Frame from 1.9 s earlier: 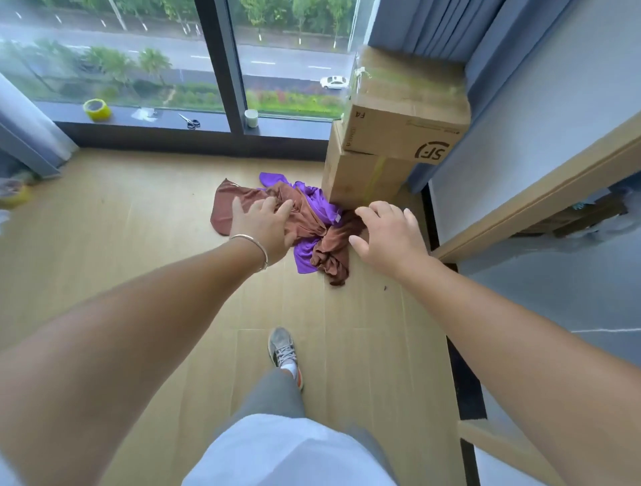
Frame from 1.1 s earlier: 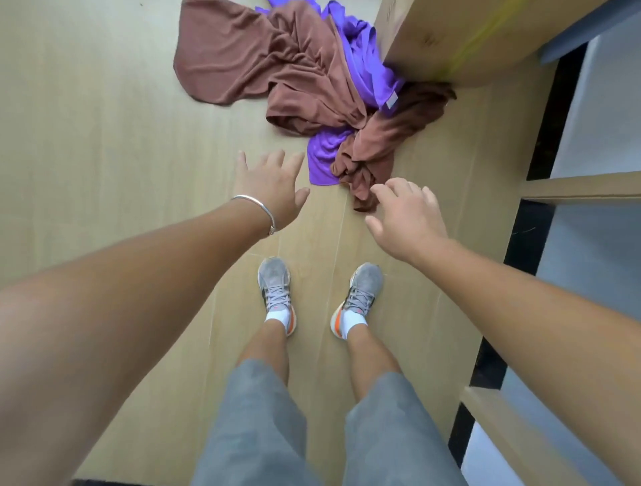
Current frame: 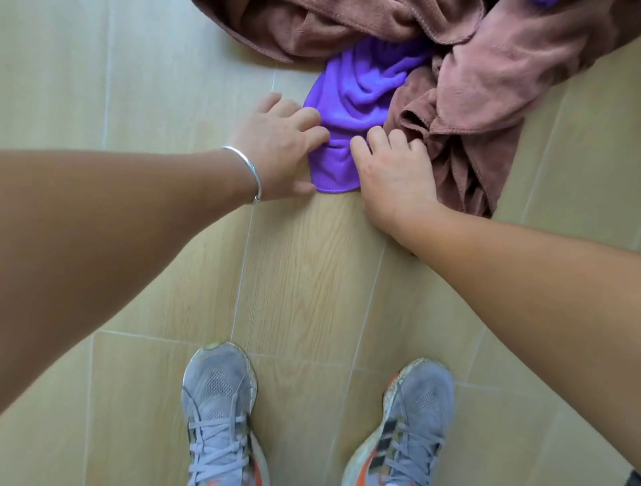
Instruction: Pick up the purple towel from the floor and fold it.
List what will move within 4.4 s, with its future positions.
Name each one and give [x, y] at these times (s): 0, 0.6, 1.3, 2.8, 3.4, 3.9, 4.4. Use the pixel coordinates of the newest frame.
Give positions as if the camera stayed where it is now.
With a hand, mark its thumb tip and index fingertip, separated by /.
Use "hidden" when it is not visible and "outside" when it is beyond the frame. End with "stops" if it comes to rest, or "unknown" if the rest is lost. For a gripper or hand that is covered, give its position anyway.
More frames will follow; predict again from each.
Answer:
purple towel: [356, 105] [405, 57] hidden hidden outside hidden hidden
left hand: [310, 186]/[318, 136] [336, 123]/[342, 108] unknown
right hand: [374, 165]/[366, 146] [504, 135]/[503, 140] unknown

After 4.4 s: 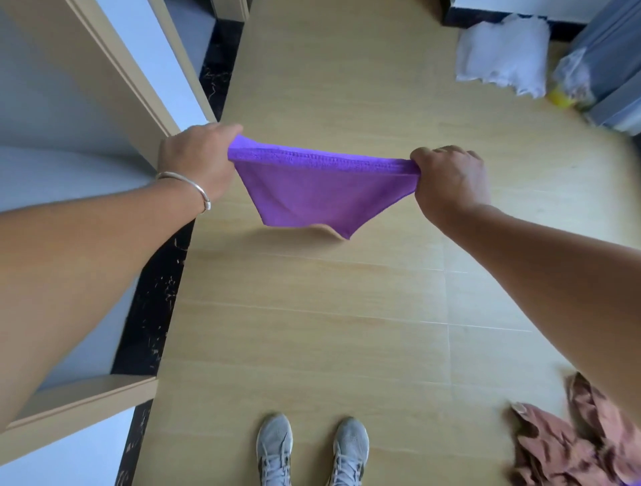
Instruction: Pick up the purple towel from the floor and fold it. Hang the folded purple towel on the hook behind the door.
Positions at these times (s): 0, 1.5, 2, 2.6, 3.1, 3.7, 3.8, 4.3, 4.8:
purple towel: [320, 190] [312, 314] [311, 312] [312, 310] [313, 304] [312, 294] [314, 299] [330, 275] hidden
left hand: [215, 156]/[233, 148] [274, 278]/[277, 272] [281, 287]/[282, 269] [272, 360]/[282, 336] [269, 337]/[282, 329] [279, 317]/[281, 310] [282, 315]/[282, 307] [247, 249]/[261, 225] unknown
right hand: [438, 174]/[424, 172] [360, 281]/[354, 273] [344, 295]/[343, 278] [348, 354]/[341, 339] [346, 334]/[339, 332] [359, 309]/[352, 306] [362, 304]/[354, 299] [431, 252]/[395, 248] unknown

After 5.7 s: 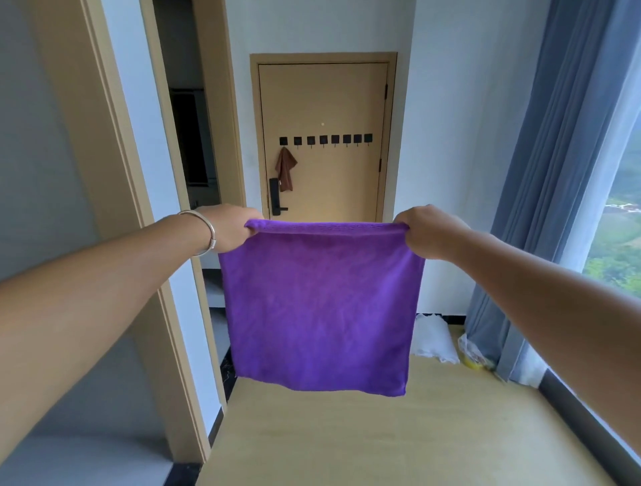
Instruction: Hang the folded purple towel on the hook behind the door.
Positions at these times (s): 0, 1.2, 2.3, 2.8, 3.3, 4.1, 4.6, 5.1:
purple towel: [320, 306] [304, 219] [300, 200] [290, 183] [306, 181] [306, 178] [297, 167] [297, 166]
left hand: [260, 223]/[259, 237] [265, 189]/[263, 197] [271, 170]/[269, 176] [267, 166]/[267, 170] [283, 160]/[284, 164] [285, 159]/[289, 161] [277, 157]/[285, 154] [281, 153]/[290, 151]
right hand: [420, 226]/[397, 232] [354, 179]/[345, 186] [333, 172]/[325, 176] [320, 168]/[314, 171] [330, 160]/[324, 162] [328, 159]/[323, 162] [318, 153]/[310, 154] [308, 151]/[307, 148]

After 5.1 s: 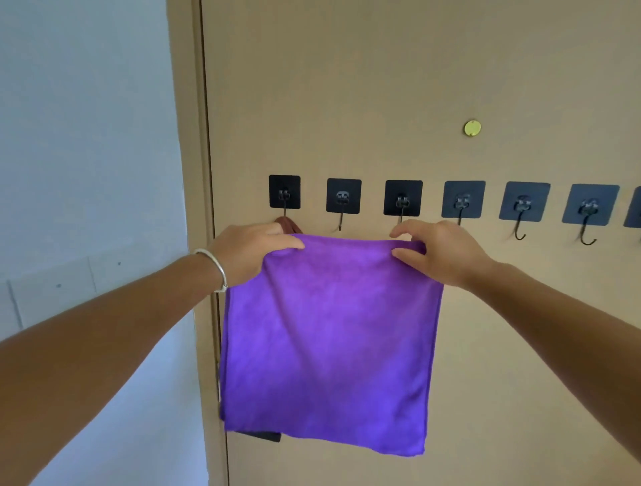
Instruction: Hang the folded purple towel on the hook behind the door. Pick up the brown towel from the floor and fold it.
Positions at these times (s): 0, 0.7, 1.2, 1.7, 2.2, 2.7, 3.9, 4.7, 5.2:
purple towel: [330, 341] [328, 283] [314, 296] [329, 305] [339, 275] hidden hidden hidden hidden
left hand: [254, 248]/[301, 241] [261, 217]/[304, 207] [299, 238]/[311, 233] [318, 267]/[327, 260] [446, 326]/[451, 310] unknown
right hand: [394, 249]/[390, 236] [395, 212]/[371, 210] [375, 238]/[369, 236] [364, 276]/[361, 266] [573, 406]/[552, 374] unknown

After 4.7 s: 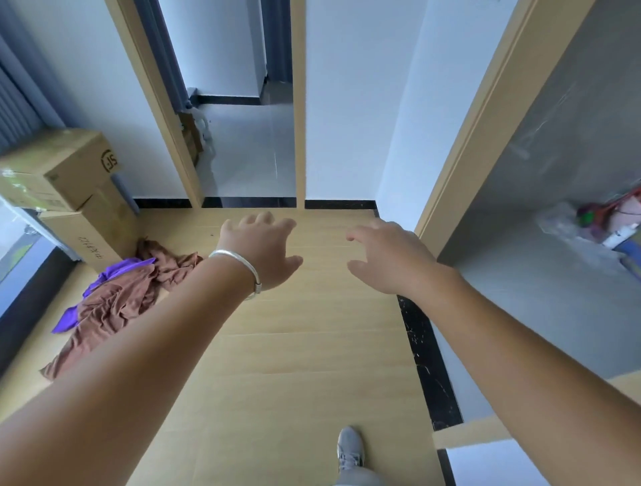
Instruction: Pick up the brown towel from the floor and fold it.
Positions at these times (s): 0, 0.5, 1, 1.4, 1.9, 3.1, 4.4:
left hand: [303, 252]/[294, 218] [373, 194]/[360, 170] [350, 129]/[340, 111] [334, 103]/[325, 87] [354, 73]/[345, 56] [175, 88]/[149, 78] [180, 256]/[165, 262]
right hand: [352, 257]/[346, 232] [401, 199]/[398, 181] [374, 135]/[372, 123] [356, 104]/[353, 94] [369, 81]/[365, 72] [191, 76]/[173, 67] [178, 238]/[161, 242]

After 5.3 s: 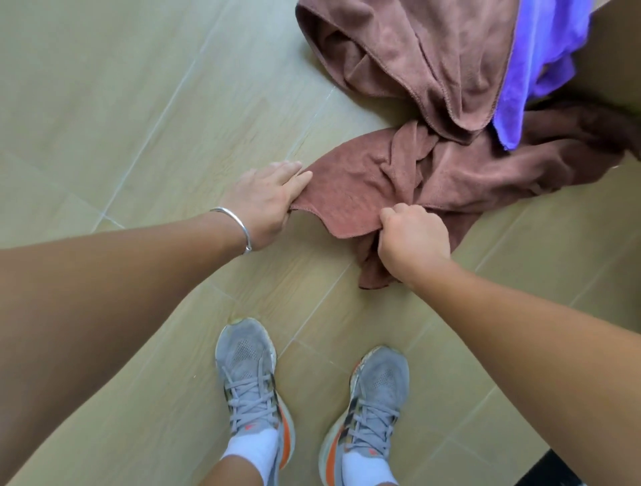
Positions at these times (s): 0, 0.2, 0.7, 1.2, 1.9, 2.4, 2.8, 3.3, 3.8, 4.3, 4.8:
brown towel: [416, 180] [430, 168] hidden hidden hidden outside hidden hidden outside outside outside
left hand: [289, 196]/[306, 166] [273, 174]/[300, 135] unknown
right hand: [388, 225]/[386, 223] [440, 223]/[435, 222] unknown

